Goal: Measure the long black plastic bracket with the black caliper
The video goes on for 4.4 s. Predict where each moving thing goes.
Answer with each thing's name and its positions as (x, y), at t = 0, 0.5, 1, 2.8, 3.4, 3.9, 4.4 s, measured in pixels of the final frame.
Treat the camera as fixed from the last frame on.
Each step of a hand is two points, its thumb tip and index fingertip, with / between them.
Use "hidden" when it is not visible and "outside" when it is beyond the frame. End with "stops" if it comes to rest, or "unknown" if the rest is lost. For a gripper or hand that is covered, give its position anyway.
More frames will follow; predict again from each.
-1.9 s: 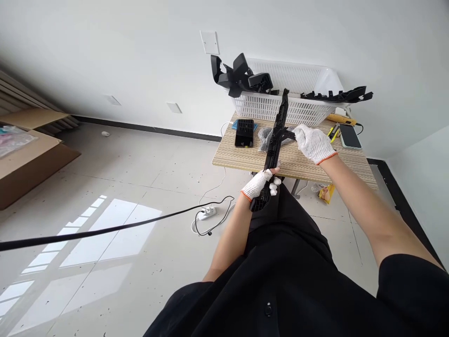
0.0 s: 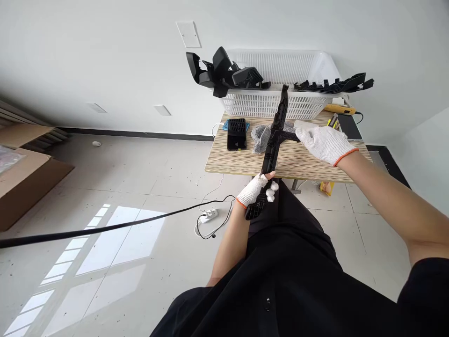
black caliper: (291, 137) (285, 143) (284, 144) hidden (286, 135) (282, 128) (280, 127)
left hand: (278, 171)/(280, 171) (276, 172)/(281, 169) (276, 172)/(279, 166) (278, 169)/(279, 180) (274, 168)/(280, 179) (275, 168)/(282, 175) (275, 167)/(280, 171)
right hand: (295, 128)/(302, 144) (286, 136)/(287, 150) (284, 138)/(296, 156) unknown

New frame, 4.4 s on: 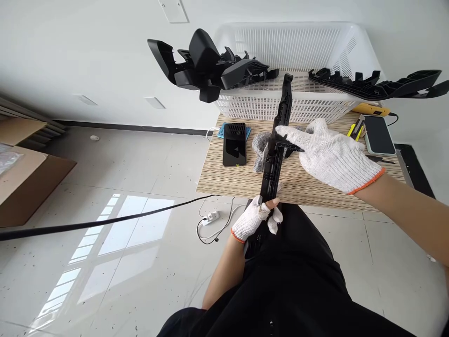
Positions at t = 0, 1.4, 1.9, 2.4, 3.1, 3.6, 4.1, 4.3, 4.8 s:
black caliper: (290, 145) (286, 149) (292, 150) (296, 149) (297, 152) (293, 154) (292, 157) (294, 161) (290, 180)
left hand: (282, 197)/(288, 194) (280, 195)/(286, 191) (275, 196)/(277, 182) (278, 198)/(278, 183) (278, 198)/(280, 184) (277, 198)/(280, 185) (278, 198)/(281, 185) (278, 197)/(280, 185) (278, 199)/(283, 188)
right hand: (303, 149)/(283, 126) (307, 152)/(280, 132) (303, 153)/(298, 133) (304, 154)/(310, 154) (311, 155)/(311, 154) (313, 151)/(302, 147) (300, 152)/(307, 159) (312, 163)/(309, 169) (302, 178)/(297, 171)

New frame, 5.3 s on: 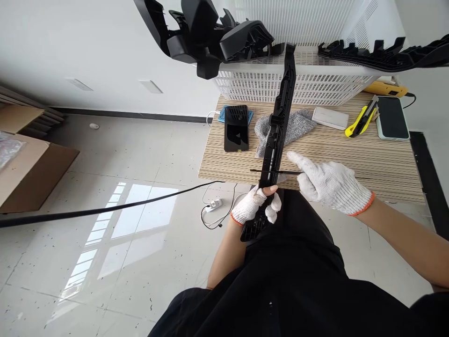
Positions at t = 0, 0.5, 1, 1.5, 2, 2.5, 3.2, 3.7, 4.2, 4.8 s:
long black plastic bracket: (276, 140) (279, 131) (278, 142) (326, 180) (303, 130) (305, 99) (321, 83) (334, 92) (319, 89) (321, 92)
black caliper: (289, 172) (290, 158) (295, 162) (322, 193) (318, 145) (312, 141) (324, 129) (333, 148) (326, 148) (325, 143)
left hand: (279, 184)/(278, 207) (252, 210)/(279, 190) (259, 226)/(268, 184) (260, 301)/(288, 217) (274, 205)/(288, 170) (296, 175)/(286, 158) (288, 160)/(272, 136) (272, 149)/(272, 140) (270, 149)/(271, 143) (271, 149)/(273, 144)
right hand: (300, 172)/(293, 153) (299, 163)/(294, 144) (312, 168)/(303, 145) (349, 211)/(332, 179) (323, 155)/(324, 147) (320, 147)/(316, 138) (331, 139)/(329, 135) (336, 157)/(337, 155) (334, 157)/(334, 161) (338, 152)/(342, 157)

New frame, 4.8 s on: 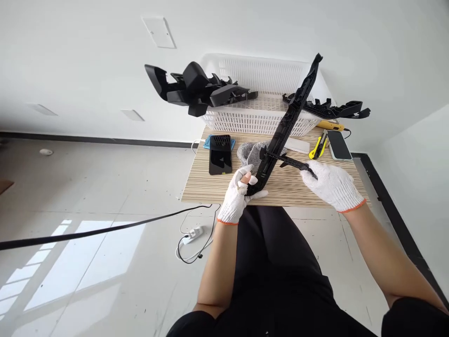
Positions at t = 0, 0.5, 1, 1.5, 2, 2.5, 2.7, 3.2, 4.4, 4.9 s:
long black plastic bracket: (285, 128) (284, 129) (277, 126) (280, 124) (280, 125) (277, 125) (275, 125) (273, 124) (285, 117) (278, 117)
black caliper: (295, 164) (287, 155) (285, 151) (289, 139) (276, 160) (279, 161) (280, 161) (279, 161) (279, 168) (281, 166)
right hand: (304, 171)/(309, 174) (294, 160)/(301, 164) (286, 161)/(293, 156) (289, 152)/(291, 148) (283, 167)/(284, 156) (286, 168)/(286, 158) (285, 168)/(287, 157) (285, 168)/(287, 158) (281, 172)/(284, 165) (287, 171)/(288, 166)

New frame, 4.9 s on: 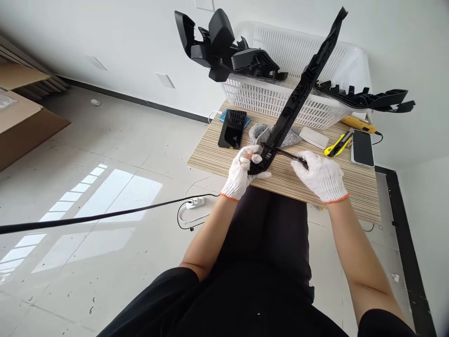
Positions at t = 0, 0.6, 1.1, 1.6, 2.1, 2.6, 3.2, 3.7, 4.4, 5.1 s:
right hand: (295, 161)/(298, 157) (302, 161)/(302, 154) (303, 166)/(299, 160) (301, 166)/(297, 160) (298, 156)/(296, 173) (297, 160)/(297, 176) (302, 162)/(298, 177) (299, 170)/(297, 166) (298, 169)/(296, 160) unknown

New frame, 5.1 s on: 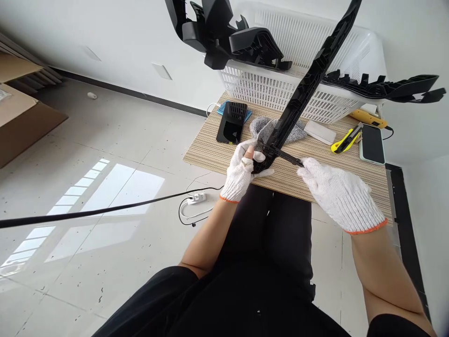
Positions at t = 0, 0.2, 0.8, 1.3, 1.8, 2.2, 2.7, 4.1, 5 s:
long black plastic bracket: (307, 86) (309, 83) (307, 85) (305, 84) (302, 85) (302, 84) (304, 83) (301, 84) (293, 82)

